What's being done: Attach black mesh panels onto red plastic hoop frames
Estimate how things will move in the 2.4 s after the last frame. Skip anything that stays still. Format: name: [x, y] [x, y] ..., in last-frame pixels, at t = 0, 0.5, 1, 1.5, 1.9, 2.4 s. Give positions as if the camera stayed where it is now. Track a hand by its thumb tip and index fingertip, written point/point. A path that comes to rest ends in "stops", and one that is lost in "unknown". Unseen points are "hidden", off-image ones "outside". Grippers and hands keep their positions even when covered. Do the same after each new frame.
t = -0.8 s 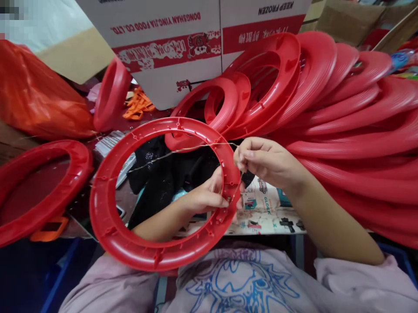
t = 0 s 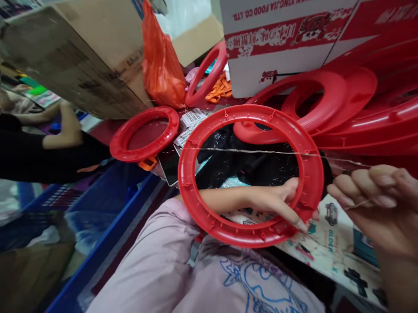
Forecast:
red plastic hoop frame: [251, 176] [245, 175] [240, 174] [238, 172] [237, 171] [242, 173]
thin wire light string: [287, 154] [292, 152] outside [402, 154] [340, 135] [349, 140]
left hand: [308, 240]/[312, 202] [301, 240]/[309, 206] [306, 245]/[313, 198] [304, 228]/[311, 188] [304, 234]/[313, 198] [300, 226]/[322, 194]
right hand: [392, 176]/[391, 196] outside outside [319, 220]/[313, 214] [302, 201]/[302, 205] [307, 210]/[305, 212]

